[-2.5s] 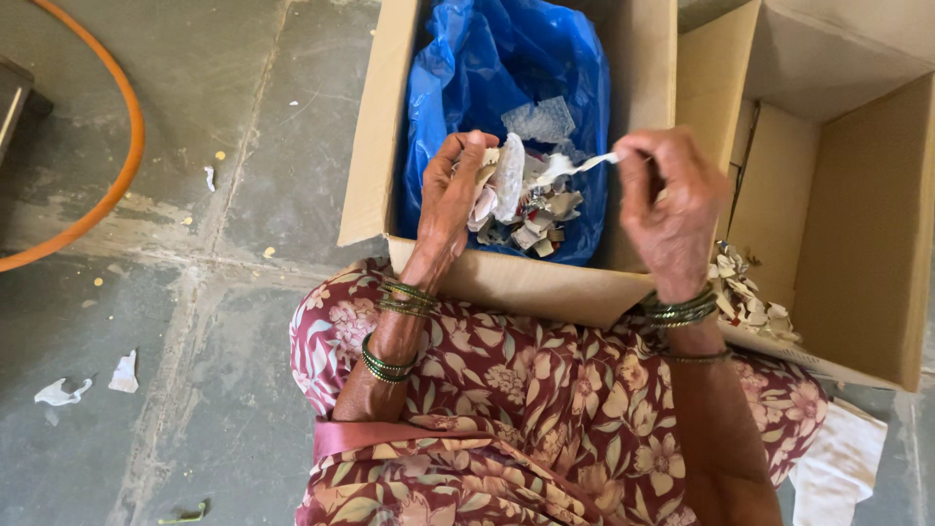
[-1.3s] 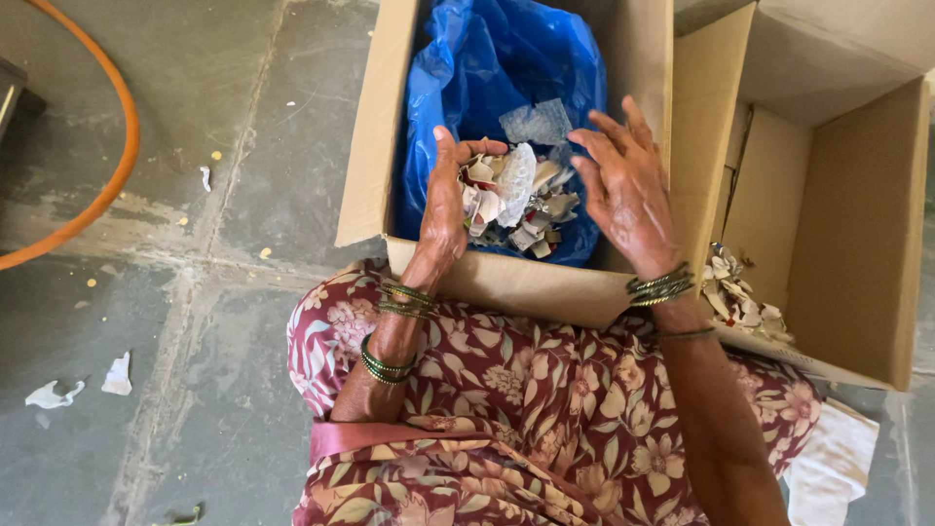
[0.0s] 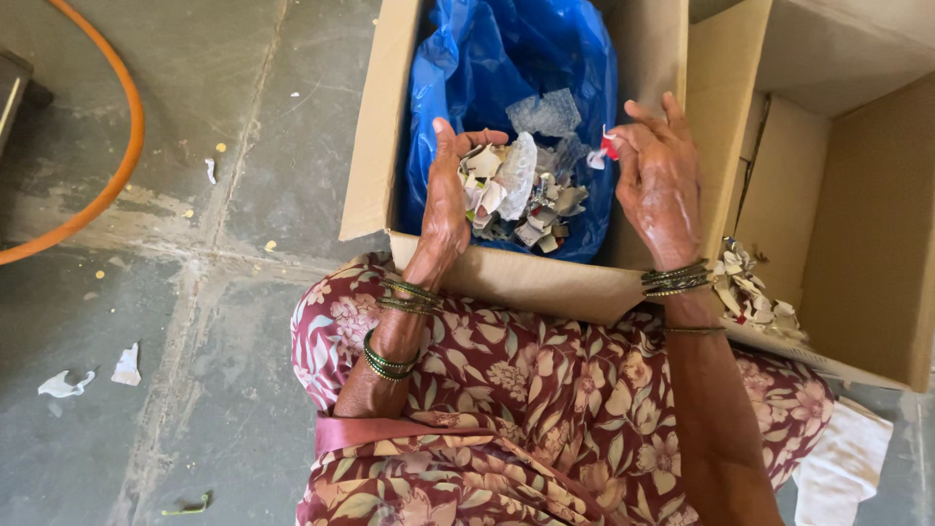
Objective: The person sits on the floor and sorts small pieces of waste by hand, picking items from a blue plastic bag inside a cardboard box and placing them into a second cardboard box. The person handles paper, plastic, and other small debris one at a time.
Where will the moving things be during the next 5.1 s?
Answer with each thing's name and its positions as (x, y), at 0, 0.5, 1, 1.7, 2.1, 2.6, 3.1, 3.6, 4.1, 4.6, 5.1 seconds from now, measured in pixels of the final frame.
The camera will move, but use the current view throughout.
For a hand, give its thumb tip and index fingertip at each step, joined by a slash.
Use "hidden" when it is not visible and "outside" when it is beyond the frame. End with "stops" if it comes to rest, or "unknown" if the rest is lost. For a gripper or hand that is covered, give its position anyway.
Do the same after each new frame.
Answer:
handful of torn paper scraps: (485, 180) (487, 183) (486, 172) (487, 188) (489, 198) (485, 181) (489, 169) stops
piece of bubble wrap: (517, 175) (520, 181) (535, 183) (567, 196) (546, 209) (520, 225) stops
pink-red and white scrap: (605, 149) (583, 168) hidden hidden hidden hidden hidden hidden hidden hidden hidden
left hand: (434, 121)/(503, 141) (439, 124)/(508, 146) (514, 156)/(513, 145) (476, 131)/(501, 150) (473, 127)/(517, 154) (446, 125)/(501, 149) (505, 141)/(509, 151) (474, 134)/(499, 136) (465, 133)/(493, 134) stops
right hand: (619, 146)/(616, 140) (610, 137)/(603, 127) (553, 151)/(552, 152) (604, 156)/(608, 142) (505, 176)/(510, 164) (588, 132)/(590, 128) (517, 169)/(526, 183) (552, 171)/(562, 146) (577, 159)/(578, 148) (487, 169)/(493, 162) (590, 145)/(598, 135)

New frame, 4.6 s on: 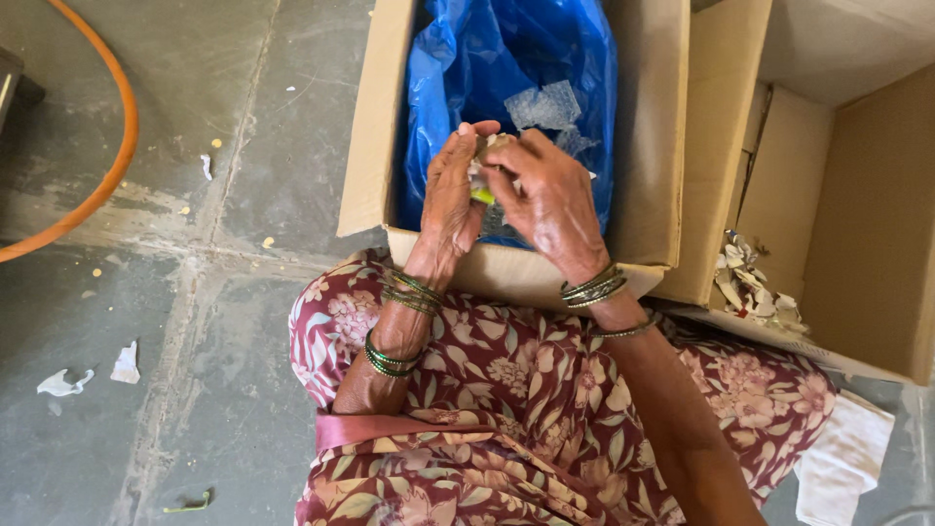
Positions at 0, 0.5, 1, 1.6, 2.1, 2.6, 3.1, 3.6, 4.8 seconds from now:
pile of torn paper scraps: (752, 286) (752, 286) (752, 286) (752, 286) (752, 286) (752, 286) (752, 286) (752, 286) (774, 288)
lime green wrapper: (482, 194) (487, 187) (504, 178) (493, 161) (575, 135) (579, 177) (583, 215) stops
left hand: (463, 130)/(494, 131) (457, 129)/(490, 129) (454, 127)/(494, 131) (462, 127)/(492, 130) (441, 122)/(493, 126) (481, 135)/(510, 129) (501, 139)/(521, 136) (563, 188)/(559, 180) (563, 195)/(550, 186)
right hand: (486, 164)/(492, 157) (591, 138)/(599, 129) (522, 131)/(525, 134) (540, 161)/(568, 142) (593, 138)/(604, 132) (513, 148)/(522, 150) (598, 138)/(601, 126) (784, 229)/(778, 217) (748, 288)/(743, 276)

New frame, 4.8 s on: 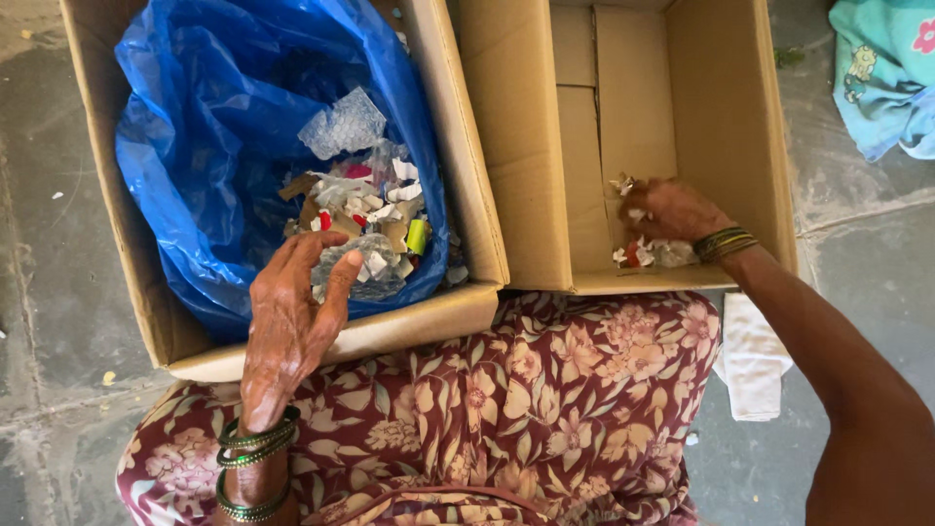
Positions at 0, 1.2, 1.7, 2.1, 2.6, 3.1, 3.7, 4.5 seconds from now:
pile of torn paper scraps: (643, 234) (647, 228) (651, 196) (652, 203) (649, 197) (638, 194) (669, 176) (293, 241)
left hand: (352, 255)/(340, 242) (350, 254)/(337, 240) (351, 252)/(339, 238) (352, 252)/(337, 236) (353, 255)/(338, 241) (358, 250)/(345, 233) (344, 253)/(335, 228) (300, 266)/(282, 184)
right hand: (625, 234)/(619, 222) (650, 250)/(657, 266) (607, 233)/(599, 258) (661, 194)/(657, 203) (650, 203)/(669, 162) (622, 207)/(631, 171) (661, 158)/(671, 151) (302, 201)/(317, 186)

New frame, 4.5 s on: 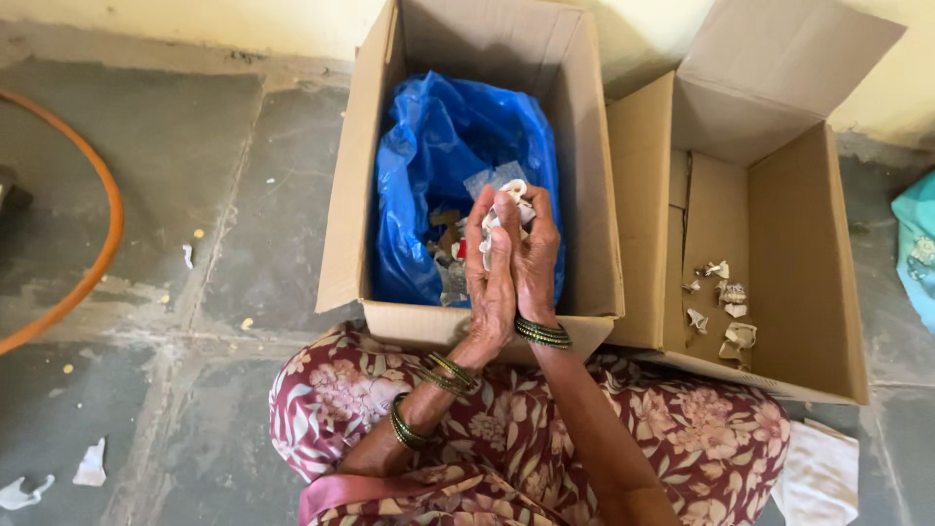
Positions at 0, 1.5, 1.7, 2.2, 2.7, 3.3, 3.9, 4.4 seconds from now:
pile of torn paper scraps: (505, 216) (452, 228) (451, 228) (452, 229) (447, 231) (450, 235) (468, 238) (482, 243)
clear plastic scrap: hidden (501, 230) (553, 204) (525, 216) (525, 216) hidden hidden hidden
orange-red wrapper scrap: hidden (482, 268) (481, 266) (478, 279) (474, 275) (523, 241) hidden hidden
left hand: (503, 233)/(485, 194) (439, 199)/(454, 205) (436, 198)/(459, 205) (438, 202)/(466, 208) (435, 204)/(449, 206) (449, 207)/(452, 208) (465, 206)/(473, 214) (476, 208)/(497, 225)
right hand: (504, 201)/(507, 199) (525, 242)/(526, 233) (575, 235)/(577, 227) (489, 283)/(480, 265) (504, 274)/(500, 252) (535, 240)/(528, 217) (536, 216)/(532, 204) (511, 233)/(498, 211)

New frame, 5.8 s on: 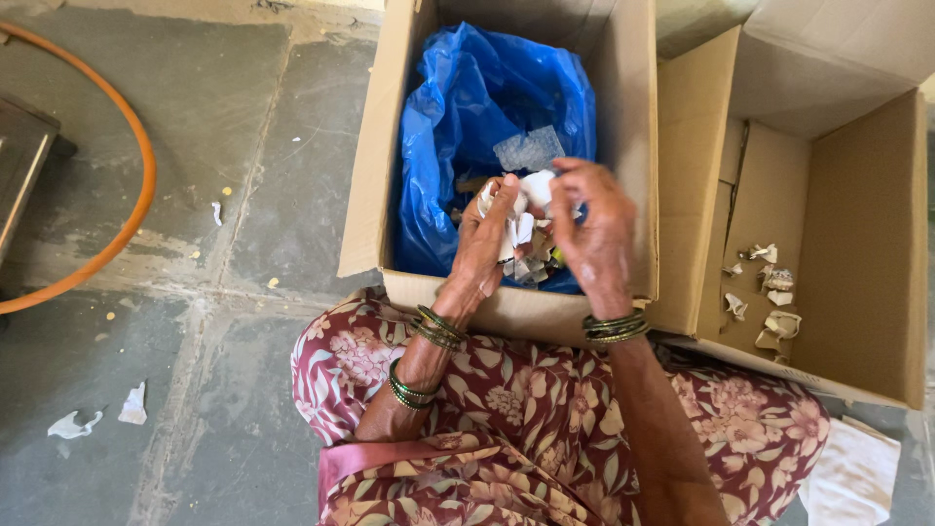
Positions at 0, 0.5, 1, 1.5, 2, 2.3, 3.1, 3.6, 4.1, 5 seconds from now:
left hand: (506, 178)/(528, 193) (504, 178)/(525, 193) (493, 174)/(521, 192) (495, 175)/(513, 200) (491, 176)/(509, 201) (498, 178)/(517, 198) (488, 176)/(522, 192) (482, 174)/(523, 184) (467, 168)/(519, 173) (457, 168)/(514, 162)
right hand: (557, 179)/(557, 184) (540, 208)/(543, 216) (589, 189)/(591, 195) (525, 214)/(530, 224) (571, 198)/(578, 205) (524, 201)/(531, 207) (522, 204)/(527, 205) (569, 191)/(564, 191) (571, 178)/(572, 179) (568, 171)/(571, 179)

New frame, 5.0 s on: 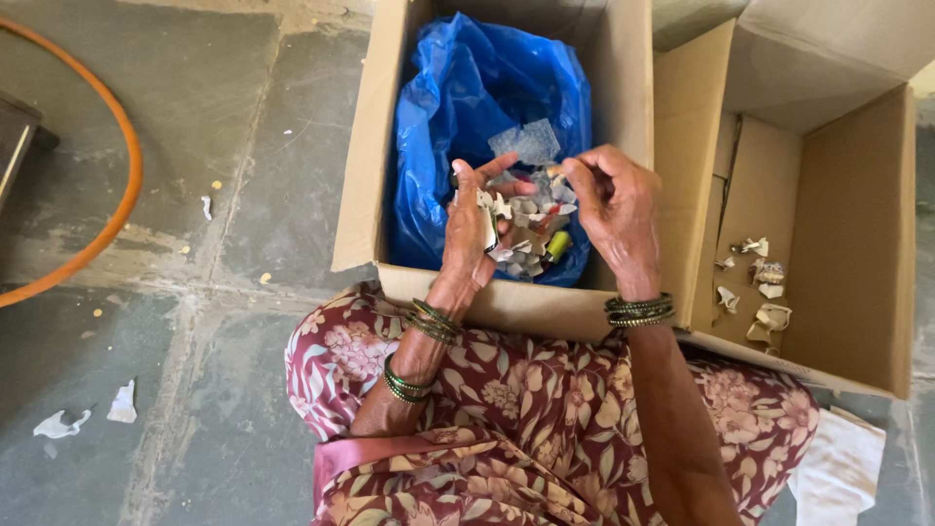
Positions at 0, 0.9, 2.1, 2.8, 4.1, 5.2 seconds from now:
pile of torn paper scraps: (489, 218) (491, 220) (462, 220) (472, 217) hidden hidden
left hand: (458, 162)/(514, 156) (463, 163)/(512, 155) (413, 179)/(462, 175) (421, 177)/(472, 168) (423, 171)/(489, 150) (558, 209)/(549, 205)
right hand: (568, 165)/(571, 174) (560, 189)/(567, 200) (512, 235)/(514, 238) (485, 228)/(497, 217) (513, 215)/(502, 206) (770, 280)/(737, 252)

